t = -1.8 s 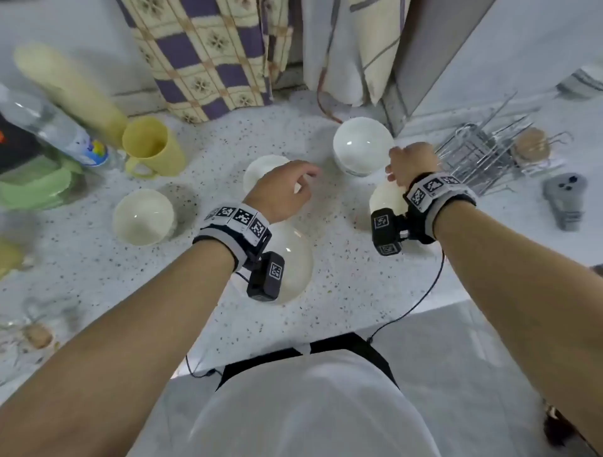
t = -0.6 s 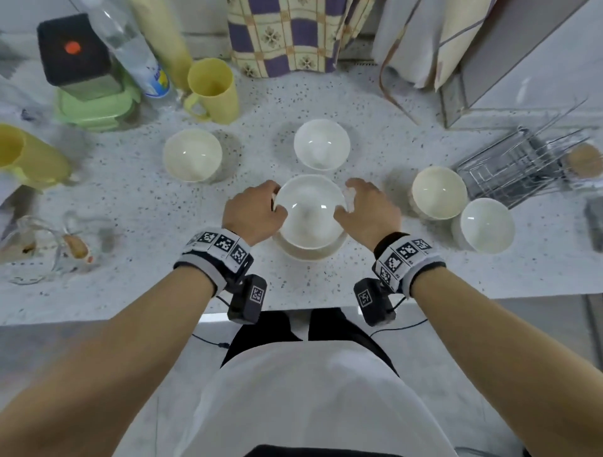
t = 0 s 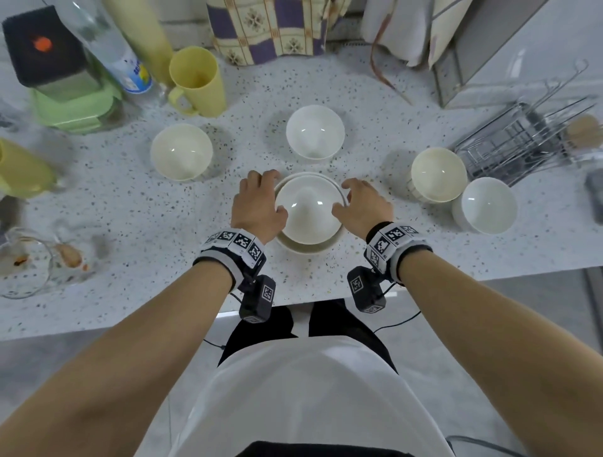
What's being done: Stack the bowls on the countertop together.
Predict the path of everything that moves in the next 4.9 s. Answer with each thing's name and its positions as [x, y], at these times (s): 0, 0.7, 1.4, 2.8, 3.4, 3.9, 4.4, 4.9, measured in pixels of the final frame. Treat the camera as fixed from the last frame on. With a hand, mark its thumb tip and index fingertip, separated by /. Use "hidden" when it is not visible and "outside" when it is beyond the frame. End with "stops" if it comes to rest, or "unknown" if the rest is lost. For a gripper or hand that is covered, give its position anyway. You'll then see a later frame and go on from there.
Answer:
small white bowl: [316, 132] [316, 132] [316, 132] [316, 132] [320, 169] [312, 215] [311, 219] [311, 221]
small white bowl: [487, 205] [487, 205] [519, 201] [316, 124] [319, 153] [308, 199] [307, 205] [304, 206]
left hand: [281, 208]/[275, 178] [394, 200]/[400, 187] [468, 200]/[459, 188] [291, 124]/[291, 110] [286, 159]/[284, 142] [282, 208]/[274, 187] [281, 214]/[272, 192] [264, 215]/[249, 196]
right hand: [335, 203]/[344, 183] [504, 232]/[485, 248] [528, 228]/[514, 232] [342, 124]/[339, 122] [352, 156]/[347, 156] [339, 200]/[334, 180] [339, 205]/[330, 184] [335, 175]/[339, 163]

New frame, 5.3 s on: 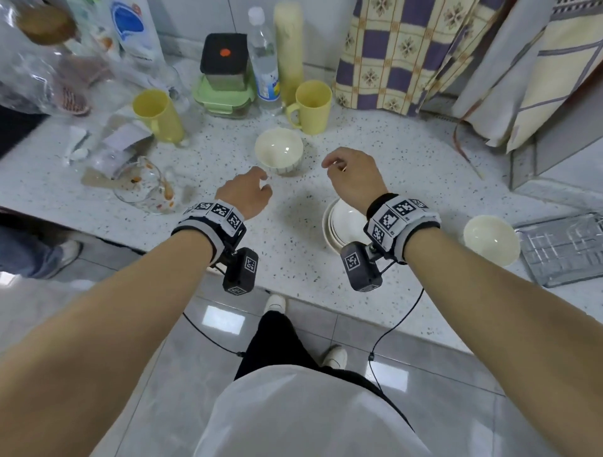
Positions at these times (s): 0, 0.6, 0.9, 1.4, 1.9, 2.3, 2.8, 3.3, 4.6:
cream ribbed bowl: [279, 150] [279, 150] [307, 140] [477, 189] [507, 235] [500, 237] [479, 200] [374, 198] [373, 206]
cream ribbed bowl: [491, 240] [491, 240] [491, 240] [491, 240] [491, 240] [487, 249] [463, 218] [368, 213] [367, 218]
left hand: [268, 184]/[264, 176] [248, 164]/[251, 165] [285, 133]/[284, 136] [444, 179]/[444, 177] [482, 224]/[478, 218] [476, 227]/[472, 217] [448, 187]/[435, 183] [351, 190]/[339, 193] [362, 248]/[344, 194]
right hand: [336, 166]/[322, 166] [297, 160]/[296, 165] [330, 157]/[324, 162] [502, 207]/[492, 203] [529, 252]/[528, 241] [523, 252]/[521, 243] [503, 216]/[499, 214] [397, 208]/[401, 199] [398, 213]/[401, 208]

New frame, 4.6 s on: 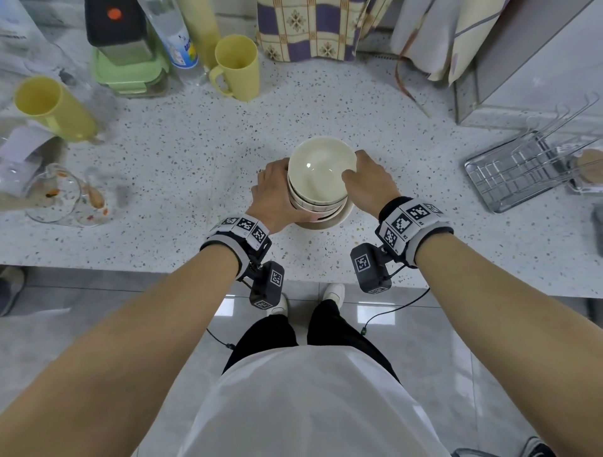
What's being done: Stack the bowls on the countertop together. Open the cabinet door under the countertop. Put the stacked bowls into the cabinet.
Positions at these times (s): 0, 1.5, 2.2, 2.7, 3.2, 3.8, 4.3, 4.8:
gray-brown cabinet door: hidden hidden [309, 315] [293, 289] [312, 324] [365, 348] [371, 360] [371, 360]
left hand: [320, 215]/[290, 162] [308, 220]/[278, 161] [214, 309]/[214, 272] [196, 299]/[208, 273] [200, 304]/[207, 284] [209, 313]/[210, 281] [205, 317]/[207, 297] [238, 274]/[232, 243]
right hand: [348, 173]/[352, 165] [345, 171]/[358, 165] [275, 305]/[278, 312] [233, 284]/[230, 290] [240, 350]/[245, 361] [336, 436]/[337, 431] [306, 403]/[309, 387] [323, 287]/[318, 271]

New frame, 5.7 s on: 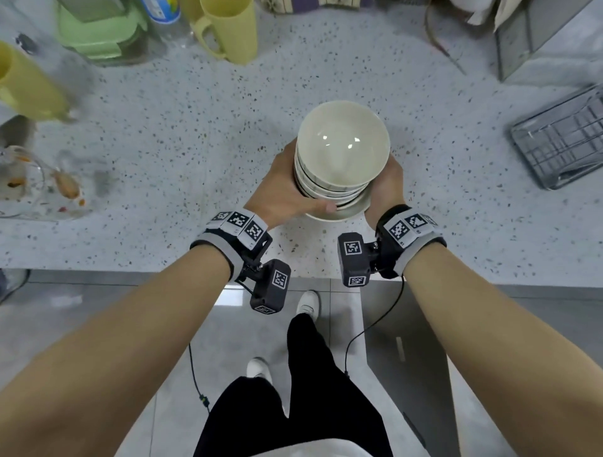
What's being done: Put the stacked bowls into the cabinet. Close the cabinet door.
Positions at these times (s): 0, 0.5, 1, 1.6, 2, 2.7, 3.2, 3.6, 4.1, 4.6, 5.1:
large white bowl: [337, 203] [348, 355] [314, 414] [320, 286] [317, 254] [318, 241] [312, 261] stops
medium white bowl: [336, 190] [349, 346] [314, 407] [320, 281] [318, 249] [318, 235] [312, 265] hidden hidden hidden hidden
small white bowl: [336, 181] [352, 328] [318, 390] [321, 273] [319, 242] [319, 228] hidden hidden hidden hidden hidden
small white bowl: [337, 171] [354, 319] [320, 384] [322, 268] [319, 237] [319, 223] hidden hidden hidden hidden hidden
cream ribbed bowl: [343, 144] [364, 303] [323, 377] [324, 255] [323, 222] [324, 207] hidden hidden hidden hidden hidden
cream ribbed bowl: [339, 160] [357, 316] [321, 382] [322, 265] [320, 233] [320, 219] hidden hidden hidden hidden hidden
gray-brown cabinet door: [410, 363] [410, 363] [410, 363] [410, 363] [410, 363] [410, 363] [410, 363] [399, 346] [402, 343] [351, 323] [326, 294]
left hand: [342, 208]/[318, 139] [343, 371]/[331, 275] [306, 422]/[302, 354] [317, 289]/[308, 251] [317, 253]/[311, 228] [319, 245]/[302, 214] [311, 318]/[308, 288] [275, 337]/[283, 300] [236, 325]/[235, 276] [231, 330]/[233, 274] [225, 330]/[231, 274]
right hand: [363, 148]/[354, 149] [388, 308]/[373, 291] [342, 373]/[338, 374] [334, 263]/[331, 265] [343, 232]/[339, 237] [345, 220]/[340, 217] [343, 300]/[337, 294] [418, 379]/[437, 357] [442, 434]/[438, 436] [342, 377]/[332, 380] [328, 325]/[304, 332]

